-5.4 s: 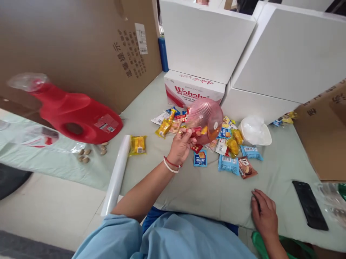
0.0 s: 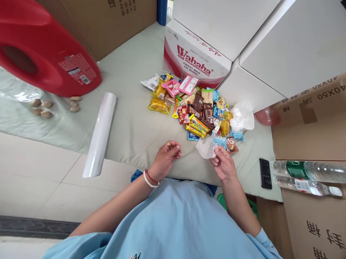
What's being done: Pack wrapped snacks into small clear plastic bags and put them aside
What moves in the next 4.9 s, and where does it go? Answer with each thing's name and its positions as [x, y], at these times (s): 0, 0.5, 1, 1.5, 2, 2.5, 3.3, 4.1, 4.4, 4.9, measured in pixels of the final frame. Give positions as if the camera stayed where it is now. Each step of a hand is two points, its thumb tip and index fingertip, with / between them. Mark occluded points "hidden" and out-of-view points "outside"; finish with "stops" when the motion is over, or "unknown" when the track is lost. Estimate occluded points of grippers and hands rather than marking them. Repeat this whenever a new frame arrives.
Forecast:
clear plastic sheet: [208, 147] [205, 151] [201, 146] [199, 148] [205, 148] [191, 153] [191, 153] [202, 161] [194, 161] [193, 159]
left hand: [182, 145]/[179, 147] [194, 148]/[191, 152] [186, 143]/[181, 147] [191, 146]/[185, 150] [178, 144]/[171, 149] [161, 139]/[154, 144] [167, 152]/[164, 149] [181, 146]/[181, 148] [168, 134]/[165, 137] [173, 153]/[176, 146]
right hand: [215, 149]/[216, 150] [215, 149]/[214, 152] [206, 150]/[205, 146] [196, 151]/[198, 145] [221, 146]/[220, 147] [216, 150]/[216, 148] [212, 155]/[211, 158] [213, 154]/[214, 145] [211, 155]/[210, 153] [204, 156]/[209, 144]

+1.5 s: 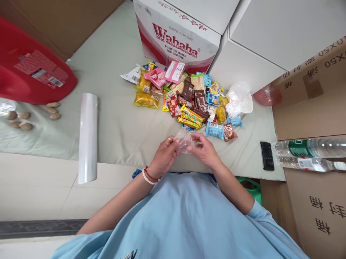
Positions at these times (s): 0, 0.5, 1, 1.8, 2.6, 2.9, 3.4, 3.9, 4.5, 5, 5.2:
clear plastic sheet: [184, 142] [190, 142] [180, 147] [180, 148] [191, 156] [183, 156] [183, 154] [171, 155] stops
bunch of yellow snack bars: [191, 117] [191, 117] [191, 117] [191, 117] [191, 117] [191, 117] [191, 117] [191, 117] [188, 123] [173, 147] [171, 147]
left hand: [181, 140]/[177, 144] [167, 139]/[163, 145] [150, 136]/[145, 142] [159, 149]/[155, 146] [172, 141]/[173, 142] [156, 129]/[154, 134] [166, 148]/[169, 140] [160, 153]/[163, 139] [156, 153]/[159, 142] [162, 153]/[163, 140] [156, 153]/[159, 140]
right hand: [189, 144]/[192, 137] [215, 135]/[215, 136] [211, 140]/[212, 137] [207, 145]/[207, 148] [208, 145]/[209, 134] [206, 146]/[206, 143] [200, 147]/[204, 134] [201, 128]/[200, 120] [193, 131]/[196, 120] [179, 157]/[178, 141] [175, 156]/[173, 139]

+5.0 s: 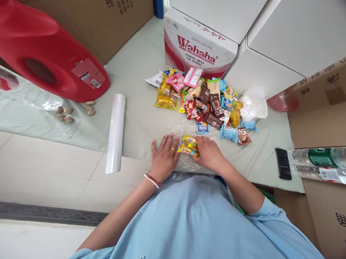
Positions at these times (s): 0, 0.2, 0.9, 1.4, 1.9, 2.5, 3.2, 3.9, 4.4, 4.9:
clear plastic sheet: [187, 155] [187, 155] [189, 155] [193, 144] [188, 138] [192, 137] [191, 145] [200, 144] [196, 144] [187, 141]
bunch of yellow snack bars: [189, 146] [187, 146] [194, 146] [194, 146] [194, 146] [196, 144] [189, 145] [192, 141] [192, 142] [185, 140]
left hand: [178, 151]/[180, 139] [173, 151]/[176, 139] [156, 169]/[172, 162] [166, 145]/[165, 147] [170, 141]/[172, 134] [192, 148]/[195, 141] [162, 142]/[169, 140] [192, 146]/[193, 146] [191, 153]/[194, 144] [189, 156]/[193, 151]
right hand: [195, 156]/[194, 140] [190, 156]/[189, 138] [210, 176]/[201, 166] [214, 151]/[212, 153] [210, 141]/[209, 141] [196, 124]/[196, 119] [190, 155]/[181, 151] [189, 157]/[183, 154] [211, 148]/[211, 147] [192, 139]/[191, 141]

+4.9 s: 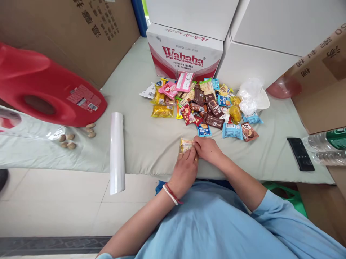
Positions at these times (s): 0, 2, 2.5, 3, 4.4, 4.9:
clear plastic sheet: [188, 146] hidden hidden [275, 88] stops
bunch of yellow snack bars: [187, 146] hidden hidden [275, 88] stops
clear plastic sheet: hidden hidden hidden [248, 105] [225, 142] [224, 175]
folded whitish plastic sheet: hidden hidden hidden hidden [186, 150] [214, 152]

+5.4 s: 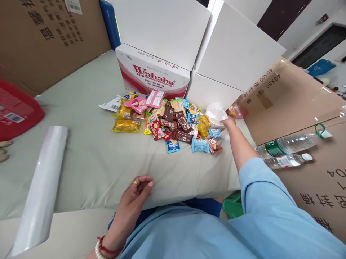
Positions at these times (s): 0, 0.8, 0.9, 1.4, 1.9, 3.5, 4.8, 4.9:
clear plastic sheet: [224, 134] [173, 172] [171, 175] [174, 167] [175, 173] [166, 167] [167, 177] [170, 174]
left hand: [154, 181]/[153, 180] [169, 168]/[167, 169] [169, 171]/[168, 170] [169, 173]/[166, 173] [167, 176]/[169, 174] unknown
right hand: [219, 116]/[224, 116] [181, 165]/[178, 161] [175, 175]/[174, 168] [177, 162]/[180, 163] [179, 163]/[182, 165] [186, 167]/[187, 168] [201, 170]/[200, 170] [202, 162]/[199, 160]

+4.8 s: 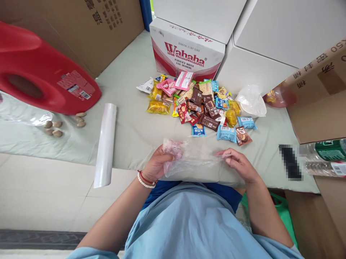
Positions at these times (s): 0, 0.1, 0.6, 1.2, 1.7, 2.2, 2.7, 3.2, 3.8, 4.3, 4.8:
clear plastic sheet: [192, 158] [195, 156] [186, 159] [176, 161] [191, 160] [185, 151] [190, 156] stops
dark brown snack packet: [210, 122] [210, 122] [210, 122] [210, 122] [210, 122] [210, 122] [210, 122] [210, 122] [222, 110] [220, 118] [222, 152]
left hand: [177, 159]/[180, 147] [180, 159]/[180, 147] [174, 161]/[179, 144] [147, 187]/[158, 183] [177, 152]/[174, 154] [153, 147]/[146, 140] [185, 150]/[186, 143] [170, 153]/[172, 142] [165, 163]/[170, 148] [165, 162]/[169, 148] [166, 160]/[170, 147]
right hand: [227, 158]/[225, 158] [229, 150]/[226, 148] [197, 147]/[197, 148] [207, 147]/[203, 154] [218, 153]/[214, 161] [225, 148]/[217, 152] [205, 164]/[200, 153] [224, 156]/[217, 153] [217, 117]/[220, 111] [219, 122]/[219, 123] [232, 153]/[241, 156]

